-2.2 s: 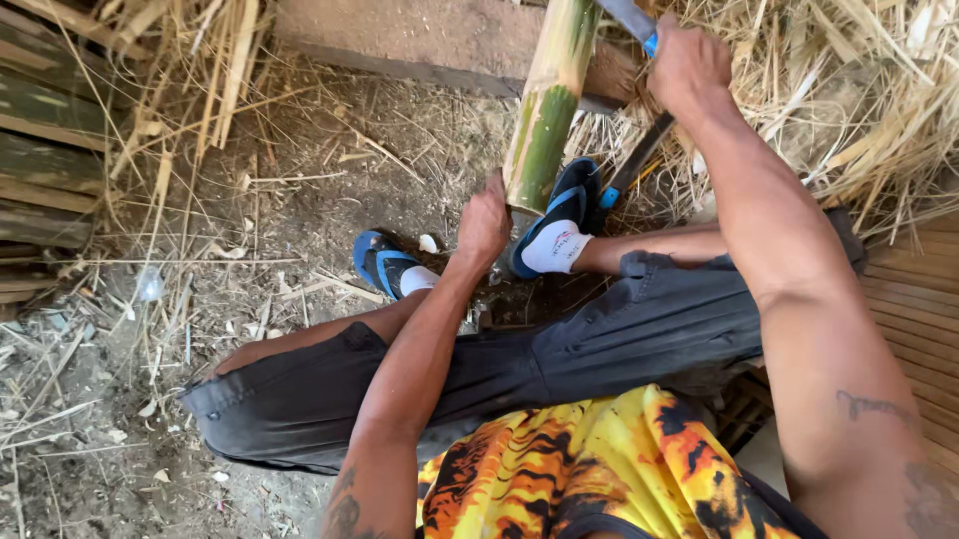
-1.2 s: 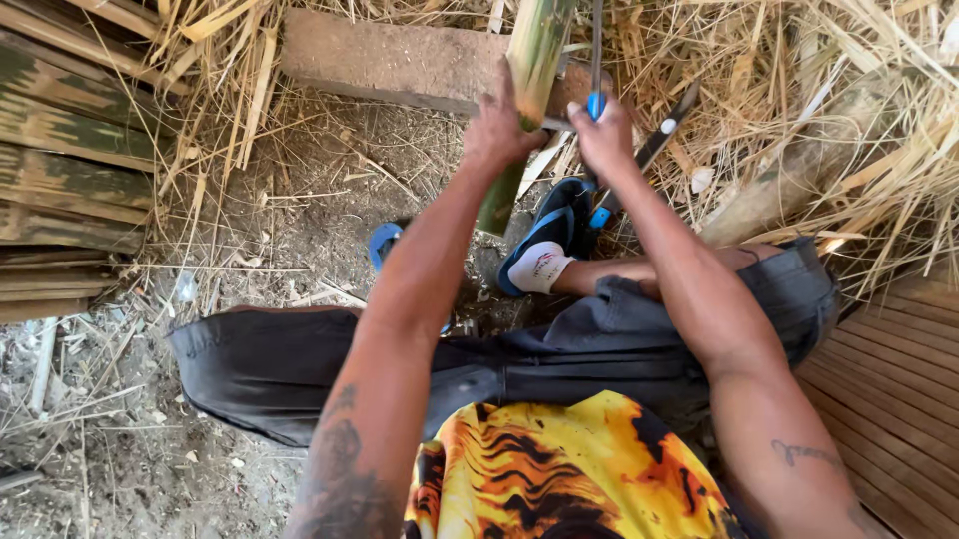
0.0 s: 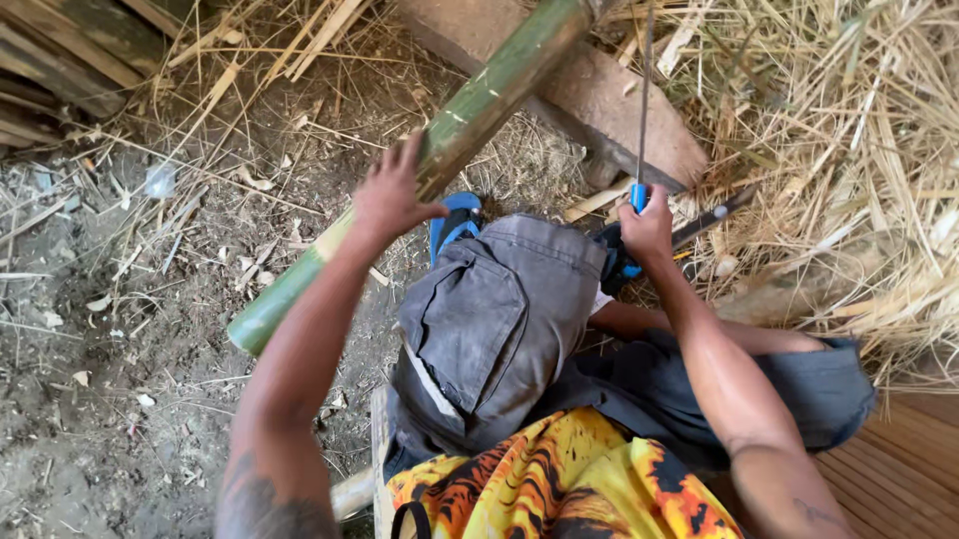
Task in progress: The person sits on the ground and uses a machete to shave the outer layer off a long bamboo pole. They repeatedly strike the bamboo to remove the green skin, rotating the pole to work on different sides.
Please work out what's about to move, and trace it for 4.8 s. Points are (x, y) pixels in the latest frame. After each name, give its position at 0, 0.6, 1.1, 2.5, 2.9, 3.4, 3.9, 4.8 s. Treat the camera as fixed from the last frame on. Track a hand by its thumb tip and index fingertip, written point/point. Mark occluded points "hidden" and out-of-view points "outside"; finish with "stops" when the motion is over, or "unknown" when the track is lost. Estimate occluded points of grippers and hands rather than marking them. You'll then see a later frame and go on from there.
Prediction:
long green bamboo pole: (435, 157) (420, 207) (425, 199) (420, 205) (420, 202) (423, 201) (430, 198) (432, 198)
machete with blue handle: (644, 120) (522, 54) (455, 121) (585, 25) (526, 47) (728, 1) (449, 161) (444, 149)
left hand: (447, 220)/(415, 131) (422, 247)/(387, 186) (423, 241)/(390, 184) (413, 244)/(390, 184) (412, 243)/(397, 200) (417, 240)/(398, 195) (426, 242)/(388, 178) (430, 237)/(401, 179)
right hand: (624, 202)/(641, 188) (567, 115)/(582, 93) (539, 143)/(538, 116) (610, 85)/(637, 55) (567, 104)/(572, 92) (713, 30)/(731, 26) (546, 158)/(542, 139) (541, 150)/(538, 143)

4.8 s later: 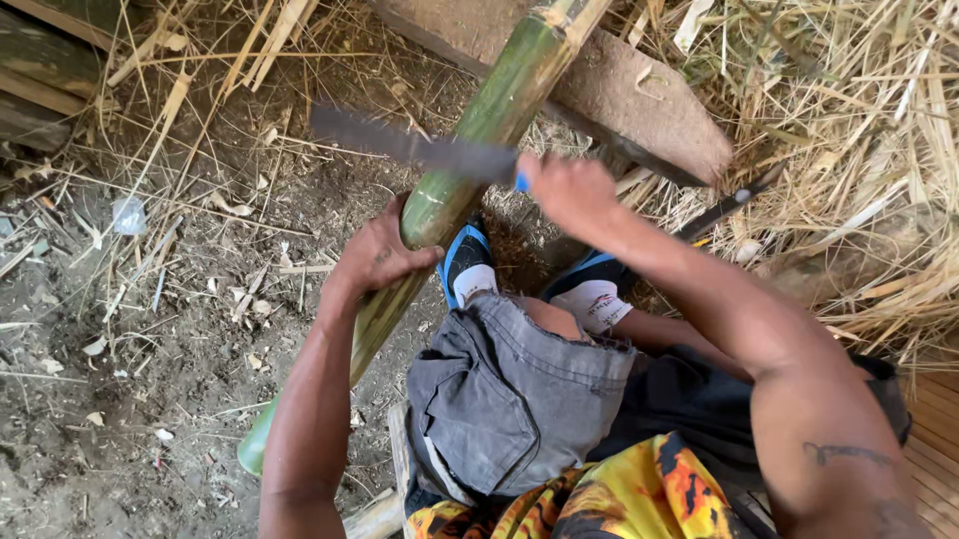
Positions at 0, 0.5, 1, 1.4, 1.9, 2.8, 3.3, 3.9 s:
machete with blue handle: (450, 156) (464, 169) (697, 40) (454, 193) (545, 88) (475, 137) (714, 36) (622, 36)
left hand: (439, 258)/(404, 190) (440, 258)/(408, 195) (435, 259)/(413, 210) (435, 272)/(396, 205) (433, 270)/(393, 207) (441, 262)/(406, 201) (419, 248)/(409, 233) (433, 276)/(400, 225)
right hand: (554, 160)/(551, 151) (565, 159)/(564, 158) (701, 102)/(715, 86) (557, 187)/(549, 177) (605, 137)/(608, 119) (568, 163)/(569, 155) (722, 79)/(737, 43) (643, 88)/(649, 66)

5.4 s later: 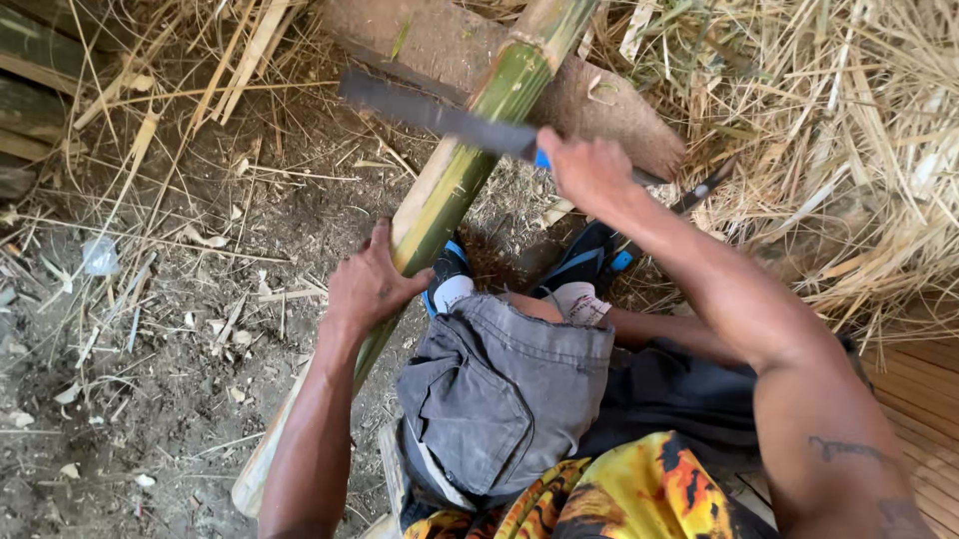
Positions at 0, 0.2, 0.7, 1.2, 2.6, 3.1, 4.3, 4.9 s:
long green bamboo pole: (427, 217) (428, 223) (420, 228) (429, 228) (412, 231) (414, 228) (405, 235) (410, 240)
machete with blue handle: (472, 129) (627, 34) (558, 67) (657, 41) (585, 52) (619, 48) (427, 183) (428, 203)
left hand: (427, 276)/(377, 220) (431, 281)/(380, 221) (428, 279)/(378, 224) (443, 286)/(384, 225) (420, 284)/(371, 224) (420, 281)/(381, 225) (410, 287)/(370, 215) (414, 294)/(372, 224)
right hand: (562, 149)/(562, 147) (643, 77)/(649, 57) (612, 105)/(604, 81) (654, 86)/(663, 66) (599, 104)/(603, 78) (621, 83)/(632, 41) (539, 200)/(535, 186) (535, 185)/(540, 186)

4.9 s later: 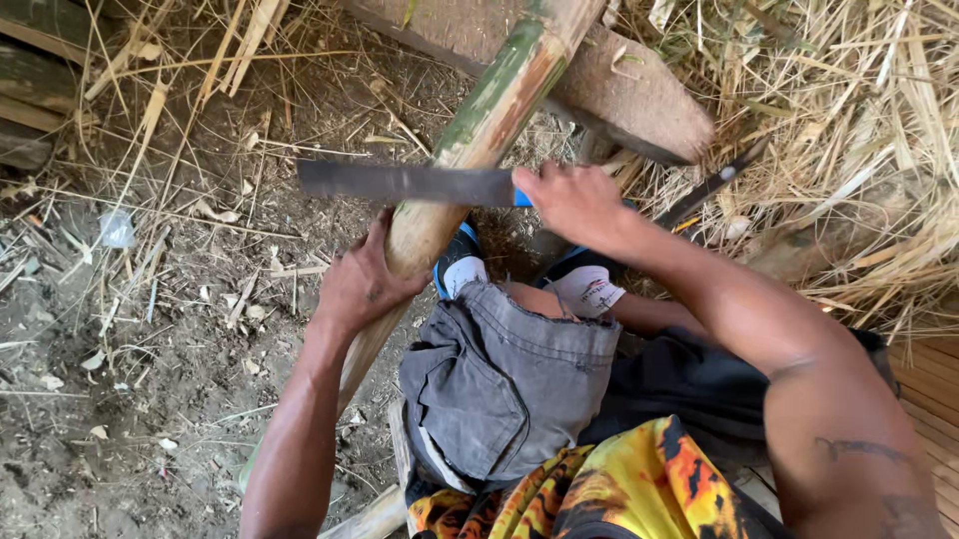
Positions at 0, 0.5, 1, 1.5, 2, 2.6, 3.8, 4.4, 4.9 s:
long green bamboo pole: (423, 222) (415, 222) (424, 226) (420, 230) (422, 224) (414, 218) (406, 235) (404, 231) (398, 237)
machete with blue handle: (442, 184) (578, 36) (668, 8) (640, 25) (550, 61) (422, 166) (509, 47) (457, 81) (428, 190)
left hand: (425, 276)/(384, 204) (423, 286)/(375, 204) (427, 291)/(378, 214) (424, 287)/(376, 212) (428, 281)/(376, 213) (416, 280)/(366, 205) (414, 292)/(362, 227) (410, 292)/(358, 225) (399, 311)/(343, 246)
right hand: (552, 169)/(557, 170) (607, 107)/(614, 86) (678, 41)/(680, 18) (640, 79)/(648, 54) (611, 107)/(610, 100) (522, 187)/(517, 177) (578, 112)/(576, 102) (562, 131)/(561, 122) (522, 170)/(518, 166)

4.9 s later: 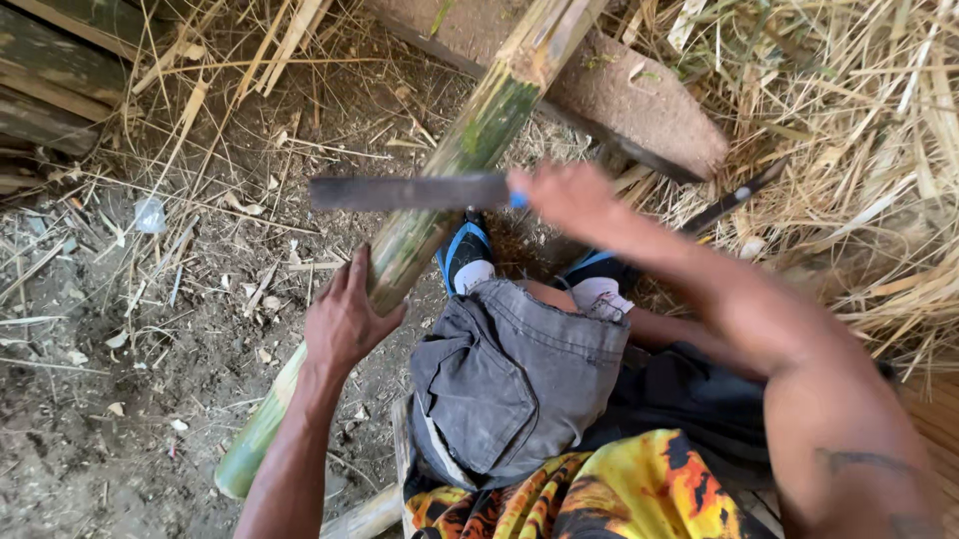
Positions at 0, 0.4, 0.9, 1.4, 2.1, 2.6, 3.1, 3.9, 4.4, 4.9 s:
long green bamboo pole: (411, 235) (390, 198) (358, 169) (377, 223) (400, 230) (382, 242) (370, 252) (365, 255) stops
machete with blue handle: (442, 192) (753, 39) (661, 99) (699, 122) (658, 122) (712, 81) (637, 60) (664, 51) (675, 45) (522, 83)
left hand: (407, 308)/(357, 240) (440, 223)/(397, 149) (438, 108)/(403, 38) (403, 256)/(346, 203) (446, 204)/(404, 132) (393, 289)/(341, 224) (377, 294)/(337, 244) (373, 293)/(333, 245) stops
right hand: (534, 177)/(531, 173) (729, 93)/(753, 73) (632, 183)/(639, 173) (639, 184)/(645, 187) (611, 186)/(618, 190) (680, 129)/(684, 126) (612, 93)/(614, 93) (631, 65)/(634, 63) (574, 107)/(577, 106) (551, 151)/(551, 128)

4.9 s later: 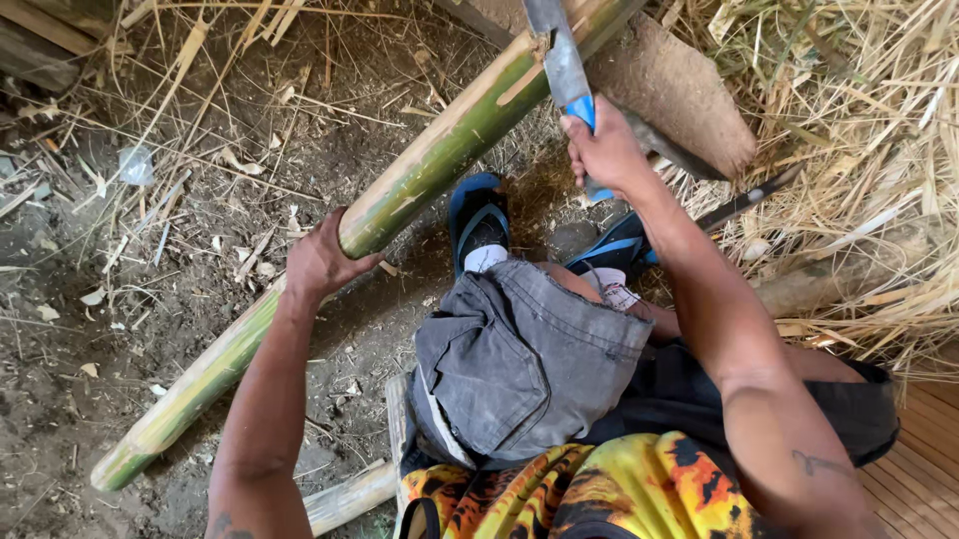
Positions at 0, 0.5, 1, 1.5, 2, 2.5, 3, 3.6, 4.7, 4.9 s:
long green bamboo pole: (375, 220) (375, 221) (377, 224) (392, 216) (420, 213) (422, 216) (417, 208) (413, 208) (425, 199) (441, 206)
machete with blue handle: (559, 57) (608, 37) (598, 42) (566, 108) (472, 146) (496, 114) (504, 128) (479, 163) (798, 17) (688, 45)
left hand: (383, 258)/(343, 208) (381, 259)/(343, 210) (386, 264)/(344, 218) (406, 259)/(361, 200) (433, 253)/(386, 196) (430, 254)/(388, 207) (427, 247)/(382, 202) (427, 240)/(384, 196) (436, 244)/(390, 186) (445, 255)/(405, 191)
right hand: (582, 132)/(584, 108) (610, 94)/(609, 107) (580, 106)/(587, 106) (576, 146)/(586, 125) (530, 195)/(559, 176) (545, 175)/(576, 167) (568, 173)/(599, 156) (556, 171)/(584, 144) (759, 72)/(793, 73) (698, 121)/(736, 110)

